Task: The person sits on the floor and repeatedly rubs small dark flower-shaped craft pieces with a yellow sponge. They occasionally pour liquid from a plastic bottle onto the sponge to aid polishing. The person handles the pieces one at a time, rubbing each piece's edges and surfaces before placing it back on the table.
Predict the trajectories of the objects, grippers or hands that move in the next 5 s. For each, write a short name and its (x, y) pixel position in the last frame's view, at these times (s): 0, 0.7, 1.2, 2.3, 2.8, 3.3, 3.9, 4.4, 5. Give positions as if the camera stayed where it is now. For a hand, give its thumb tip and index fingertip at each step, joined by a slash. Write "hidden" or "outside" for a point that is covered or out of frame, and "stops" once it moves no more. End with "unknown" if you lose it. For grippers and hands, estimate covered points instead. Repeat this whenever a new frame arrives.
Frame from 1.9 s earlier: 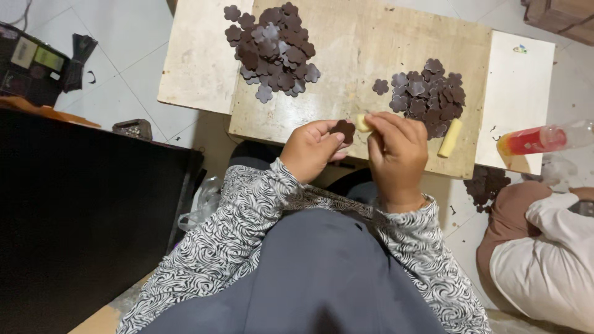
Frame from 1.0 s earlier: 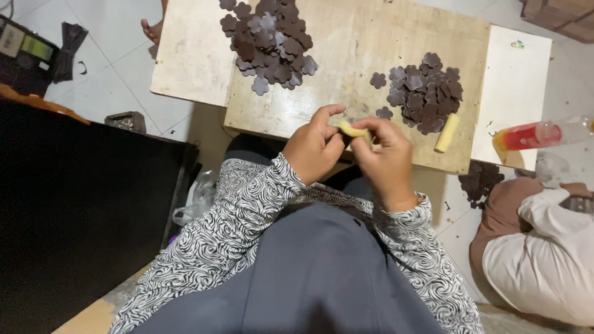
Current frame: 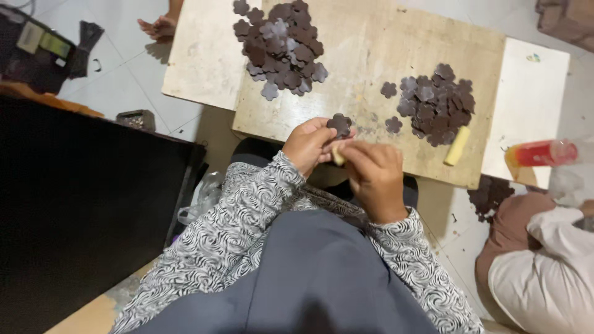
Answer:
yellow sponge: (338, 154) (391, 184) (402, 176) (360, 125) (377, 116) (356, 130) (385, 125) (354, 124) (362, 124)
dark flower-shaped piece: (394, 124) (394, 124) (404, 121) (354, 134) (344, 127) (351, 119) (351, 129) (354, 142) (347, 127)
left hand: (333, 128)/(341, 127) (382, 131)/(379, 117) (399, 129)/(391, 120) (353, 134)/(366, 123) (338, 126)/(352, 117) (343, 124)/(359, 122) (343, 130)/(357, 127) (354, 131)/(371, 124) (349, 133)/(351, 124)
right hand: (348, 160)/(344, 149) (395, 181)/(390, 176) (406, 173)/(399, 168) (381, 133)/(370, 121) (390, 128)/(382, 109) (354, 148)/(350, 140) (377, 130)/(380, 125) (370, 136)/(366, 127) (372, 136)/(370, 119)

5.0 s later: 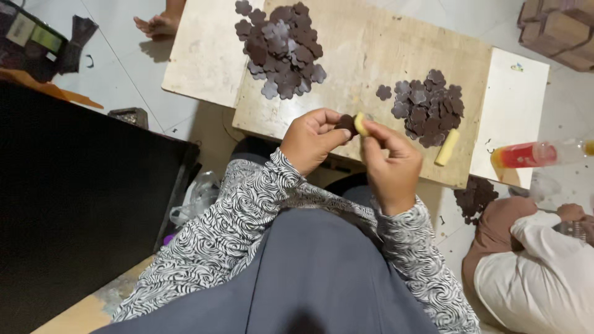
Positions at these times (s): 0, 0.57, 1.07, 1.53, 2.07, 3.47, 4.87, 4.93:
yellow sponge: (360, 123) (346, 127) (361, 121) (358, 132) (356, 117) (367, 125) (381, 120) (382, 118)
left hand: (346, 133)/(348, 124) (343, 139)/(351, 136) (343, 138)/(354, 133) (339, 129)/(353, 125) (341, 131)/(356, 124) (327, 111)/(340, 113) (339, 129)/(345, 122) (341, 131)/(346, 125)
right hand: (370, 136)/(368, 119) (368, 130)/(357, 122) (374, 132)/(364, 120) (369, 141)/(364, 131) (368, 130)/(362, 113) (374, 127)/(372, 121) (384, 134)/(387, 111) (381, 133)/(384, 112)

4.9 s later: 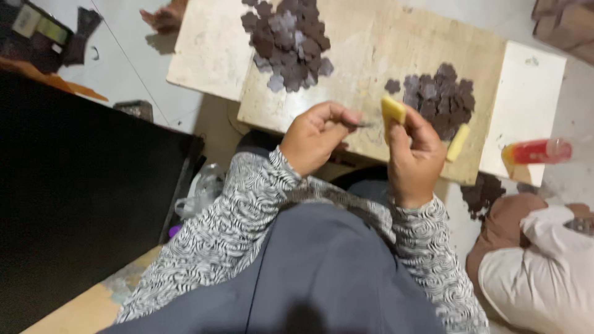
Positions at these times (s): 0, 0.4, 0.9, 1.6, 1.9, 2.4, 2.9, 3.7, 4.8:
yellow sponge: (392, 113) (353, 123) (385, 110) (366, 111) (368, 113) (358, 122) (378, 113) (383, 120) (369, 116)
dark flower-shaped piece: (363, 124) (353, 112) (353, 119) (355, 127) (354, 122) (354, 117) (357, 126) (356, 122) (345, 121)
left hand: (349, 126)/(354, 121) (337, 128)/(340, 101) (342, 124)/(346, 94) (348, 129)/(348, 92) (345, 127)/(343, 91) (343, 121)/(342, 91) (347, 128)/(346, 94) (352, 127)/(359, 117) (341, 122)/(353, 113)
right hand: (391, 129)/(394, 107) (358, 137)/(363, 120) (390, 120)/(396, 107) (371, 119)/(374, 113) (372, 120)/(376, 113) (367, 133)/(371, 124) (382, 122)/(384, 112) (387, 123)/(395, 115) (379, 128)/(375, 113)

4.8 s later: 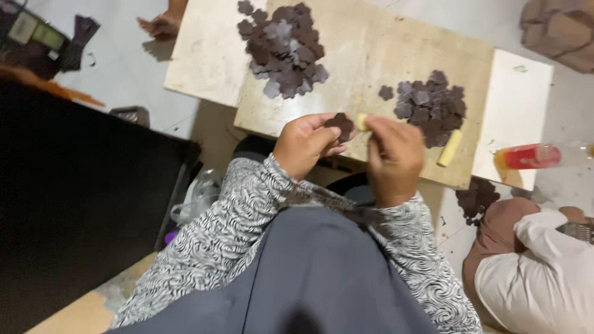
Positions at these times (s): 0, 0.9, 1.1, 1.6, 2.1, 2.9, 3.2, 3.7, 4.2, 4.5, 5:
yellow sponge: (362, 122) (362, 125) (358, 125) (363, 133) (362, 125) (357, 156) (372, 166) (385, 181) (387, 182) (434, 125) (381, 125)
dark flower-shaped piece: (339, 127) (338, 124) (342, 126) (346, 132) (341, 129) (302, 103) hidden hidden hidden hidden hidden
dark flower-shaped piece: (386, 93) (386, 93) (386, 93) (386, 93) (386, 93) (386, 93) (386, 93) (386, 93) (387, 109) (381, 116) (354, 126)
left hand: (335, 128)/(347, 119) (326, 120)/(338, 118) (333, 123)/(347, 120) (346, 137)/(347, 124) (339, 136)/(348, 126) (297, 105)/(299, 97) (326, 80)/(329, 69) (383, 100)/(377, 88) (388, 109)/(388, 111) (377, 125)/(389, 115) (354, 135)/(371, 121)
right hand: (372, 134)/(368, 120) (370, 135)/(365, 125) (364, 137)/(361, 126) (365, 128)/(367, 119) (370, 131)/(369, 121) (363, 164)/(363, 154) (376, 171)/(376, 162) (386, 187)/(387, 177) (390, 178)/(388, 174) (438, 137)/(445, 120) (393, 138)/(392, 120)

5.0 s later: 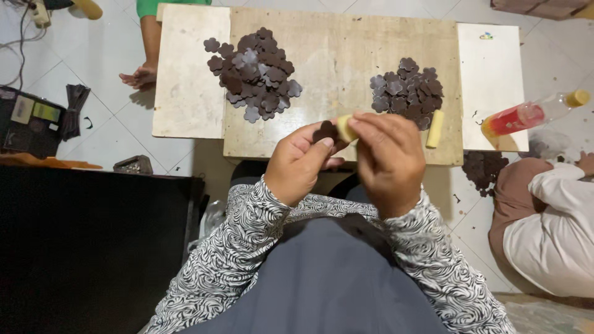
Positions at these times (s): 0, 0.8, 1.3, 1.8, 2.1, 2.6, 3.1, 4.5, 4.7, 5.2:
yellow sponge: (346, 128) (325, 135) (327, 139) (320, 136) (327, 137) (332, 149) (321, 135) (312, 146) (340, 122) (337, 131)
dark flower-shaped piece: (326, 134) (321, 124) (319, 130) (317, 143) (321, 142) (324, 146) hidden (316, 125) (319, 129) (324, 133)
left hand: (328, 141)/(342, 124) (311, 126)/(332, 121) (310, 136)/(332, 129) (318, 142)/(334, 138) (320, 144)/(336, 138) (323, 153)/(312, 123) (326, 144)/(336, 135) (301, 126)/(321, 120) (305, 127)/(321, 122) (321, 134)/(329, 127)
right hand: (361, 137)/(354, 121) (330, 153)/(323, 144) (334, 146)/(331, 141) (331, 137)/(328, 128) (335, 138)/(334, 129) (339, 150)/(334, 143) (340, 145)/(334, 132) (322, 149)/(318, 141) (351, 128)/(345, 119) (350, 137)/(343, 126)

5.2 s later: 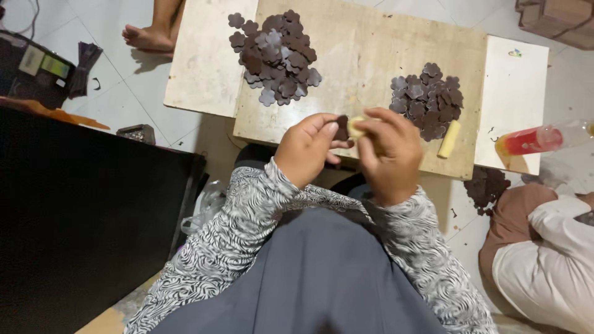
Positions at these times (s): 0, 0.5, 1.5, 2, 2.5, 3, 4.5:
yellow sponge: (355, 127) (361, 135) (332, 139) (336, 135) (359, 119) (329, 126) (332, 133)
left hand: (338, 128)/(346, 123) (337, 134)/(344, 127) (325, 126)/(336, 116) (320, 124)/(333, 112) (328, 130)/(341, 118) (333, 136)/(347, 127) (324, 126)/(335, 111)
right hand: (367, 136)/(363, 123) (361, 132)/(358, 124) (339, 151)/(339, 141) (336, 152)/(334, 131) (372, 130)/(370, 118) (350, 138)/(344, 126) (337, 148)/(337, 138)

